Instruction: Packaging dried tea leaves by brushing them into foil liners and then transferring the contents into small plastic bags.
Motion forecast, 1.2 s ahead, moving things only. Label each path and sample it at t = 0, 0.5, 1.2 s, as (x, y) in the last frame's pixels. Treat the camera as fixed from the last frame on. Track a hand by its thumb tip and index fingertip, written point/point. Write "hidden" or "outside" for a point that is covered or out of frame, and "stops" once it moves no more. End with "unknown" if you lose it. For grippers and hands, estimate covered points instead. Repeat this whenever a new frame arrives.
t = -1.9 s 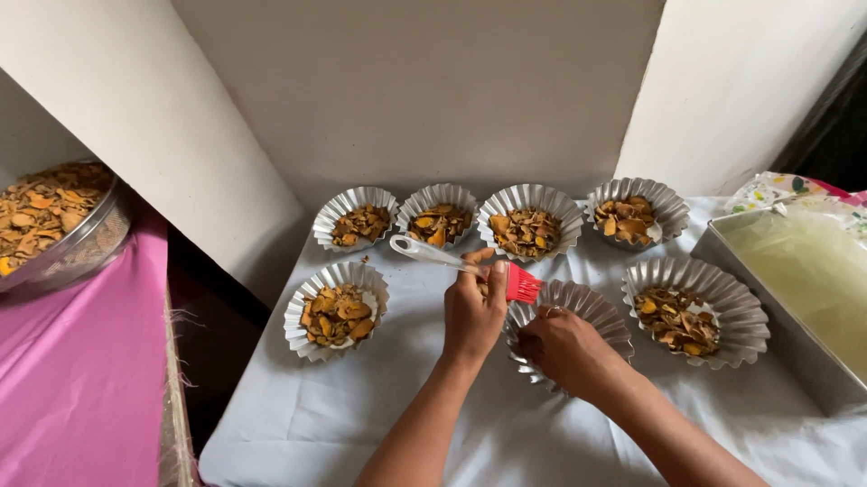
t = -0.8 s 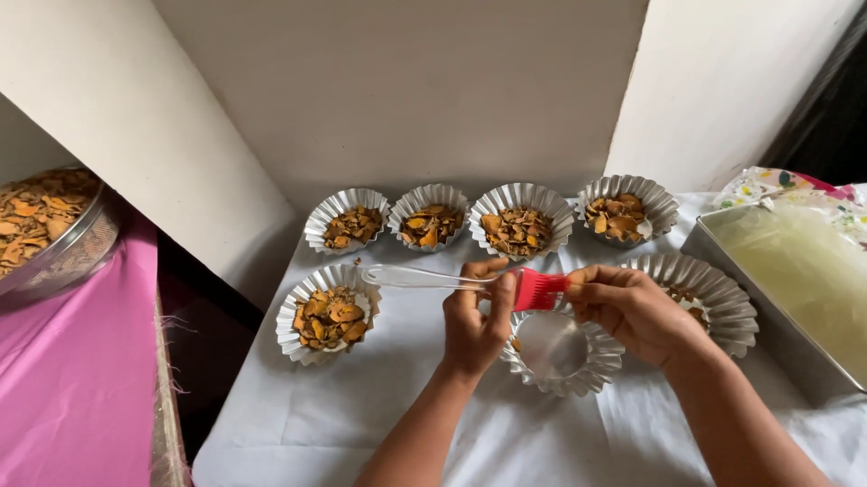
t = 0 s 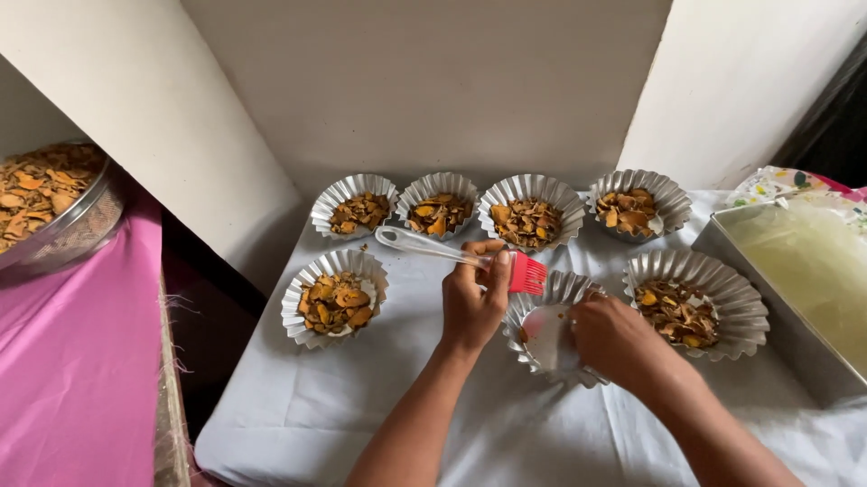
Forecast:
right hand: (580, 348)/(576, 351) (523, 347)/(526, 345) (526, 333)/(527, 333)

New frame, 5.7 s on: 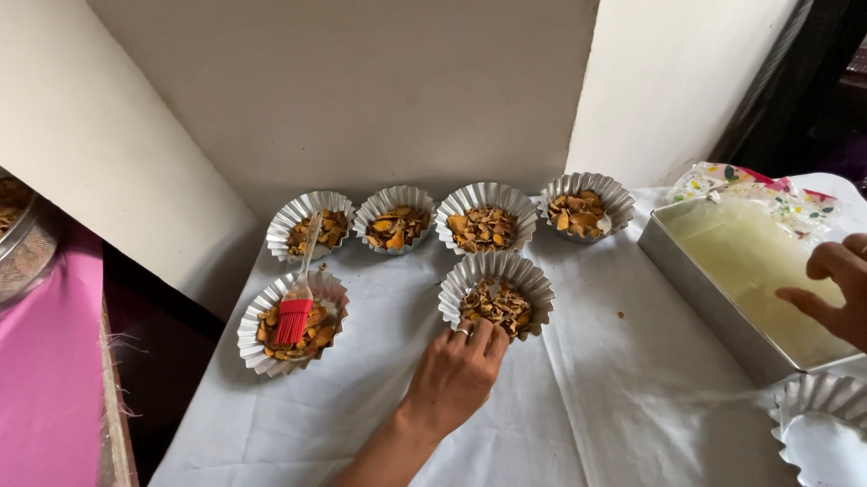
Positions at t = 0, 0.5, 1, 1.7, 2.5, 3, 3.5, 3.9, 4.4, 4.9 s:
fluted metal tin with dried leaves: (496, 298) (495, 298) (512, 306) stops
small clear plastic bag: hidden hidden (720, 219) (573, 282) (578, 294) (581, 299) (573, 301) (594, 280) (593, 283) (584, 290)
left hand: (483, 342)/(492, 337) (484, 341)/(490, 349) (559, 324)/(535, 274) (570, 303)/(550, 247) (552, 300)/(561, 273) (574, 313)/(577, 311) (546, 312)/(574, 281) (502, 288)/(505, 277) (518, 329)/(523, 312) (514, 298)/(517, 292)

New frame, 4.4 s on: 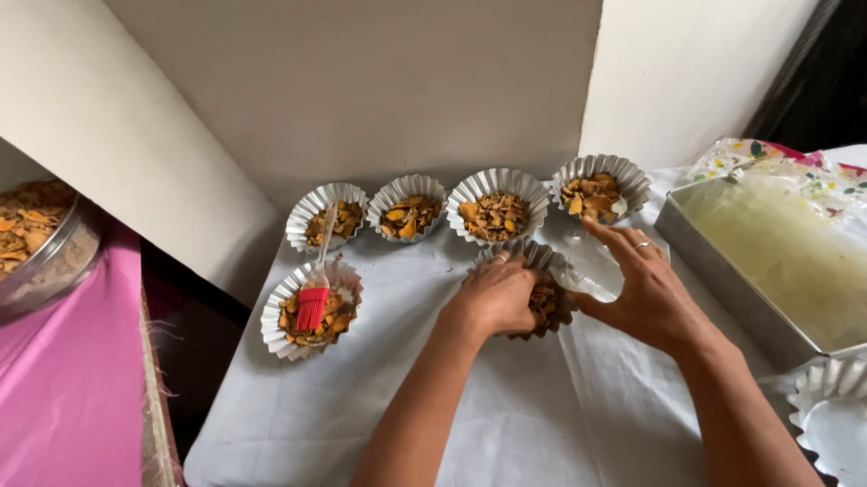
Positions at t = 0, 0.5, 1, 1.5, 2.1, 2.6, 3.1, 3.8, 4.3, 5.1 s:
small clear plastic bag: (603, 264) (594, 271) (570, 277) (565, 276) (570, 273) (598, 254) (593, 261) (586, 278) (578, 278) (569, 279)
left hand: (528, 311)/(534, 294) (522, 280)/(526, 275) (532, 245)/(526, 231) (532, 251)/(525, 237) (538, 239)/(538, 215) (529, 266)/(530, 253) (524, 322)/(537, 273) (525, 299)/(526, 292) (531, 264)/(528, 249) (527, 282)/(524, 261)
right hand: (570, 299)/(582, 219) (571, 309)/(575, 231) (540, 306)/(561, 231) (535, 305)/(560, 233) (547, 300)/(580, 219) (561, 285)/(607, 212) (565, 293)/(591, 211) (560, 307)/(570, 233) (559, 307)/(568, 229) (550, 313)/(561, 232)

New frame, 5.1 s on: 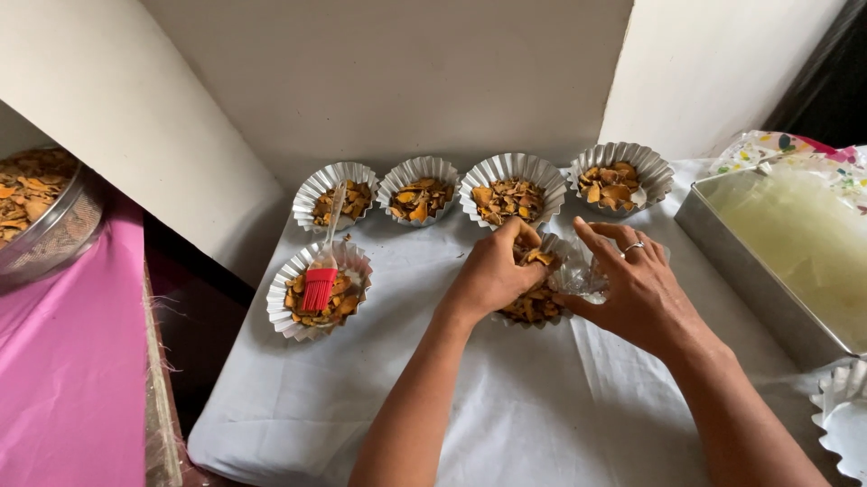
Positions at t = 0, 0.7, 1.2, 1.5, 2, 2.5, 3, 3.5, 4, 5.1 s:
small clear plastic bag: (583, 269) (578, 267) (584, 260) (587, 258) (600, 249) (589, 213) (590, 207) (595, 211) (611, 239) (612, 256)
left hand: (540, 271)/(538, 249) (538, 261)/(564, 227) (540, 240)/(550, 219) (560, 255)/(569, 244) (593, 265)/(563, 238) (550, 236)/(555, 228) (543, 226)/(551, 209) (546, 231)/(554, 225) (592, 261)/(592, 232) (510, 293)/(526, 288)
right hand: (561, 304)/(578, 220) (559, 302)/(578, 217) (561, 297)/(593, 212) (561, 293)/(604, 199) (582, 271)/(625, 195) (621, 235)/(671, 174) (635, 225)/(636, 234) (660, 223)/(641, 230) (588, 273)/(639, 190) (598, 287)/(605, 219)

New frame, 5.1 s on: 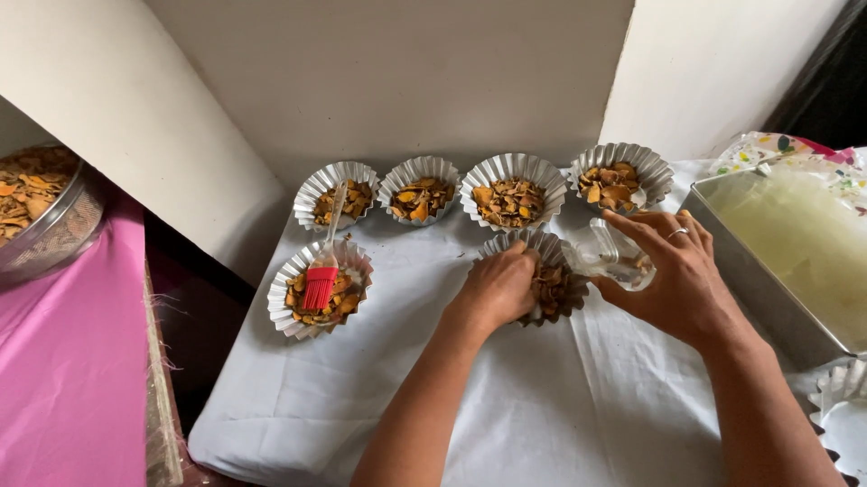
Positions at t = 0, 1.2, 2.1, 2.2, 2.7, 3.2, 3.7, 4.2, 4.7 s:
small clear plastic bag: (611, 254) (579, 261) (579, 260) (585, 253) (595, 250) (606, 239) (595, 245) (598, 247) (582, 262)
left hand: (510, 291)/(526, 287) (542, 242)/(539, 234) (546, 226)/(552, 218) (544, 227)/(562, 213) (575, 256)/(576, 249) (561, 302)/(552, 273) (527, 305)/(515, 292) (522, 291)/(525, 290) (550, 273)/(552, 245)
right hand: (597, 285)/(604, 217) (566, 295)/(581, 218) (561, 291)/(586, 215) (566, 288)/(594, 212) (568, 288)/(601, 202) (584, 263)/(630, 199) (581, 272)/(610, 203) (586, 277)/(607, 204) (584, 296)/(582, 221)

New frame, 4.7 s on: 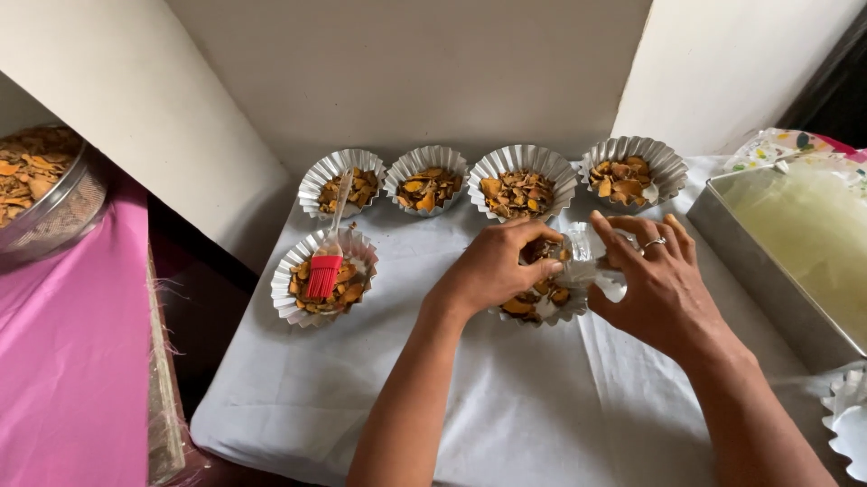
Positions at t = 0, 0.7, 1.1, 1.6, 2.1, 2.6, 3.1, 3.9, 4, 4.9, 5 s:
small clear plastic bag: (592, 257) (594, 254) (611, 242) (607, 243) (606, 244) (605, 247) (606, 247) (587, 257) (595, 251) (612, 238) (611, 240)
left hand: (560, 268)/(563, 239) (547, 247)/(566, 228) (531, 237)/(545, 217) (504, 296)/(526, 279) (533, 291)/(537, 281) (530, 295)/(537, 287) (546, 271)/(538, 260) (568, 244)/(574, 236) (575, 233)/(577, 225) (533, 296)/(527, 275) (509, 305)/(522, 288)
right hand: (593, 292)/(593, 215) (578, 287)/(597, 211) (595, 272)/(618, 196) (592, 278)/(615, 202) (590, 276)/(614, 203) (591, 278)/(613, 203) (593, 276)/(613, 201) (570, 292)/(588, 214) (573, 285)/(597, 206) (600, 270)/(626, 196) (594, 270)/(621, 199)

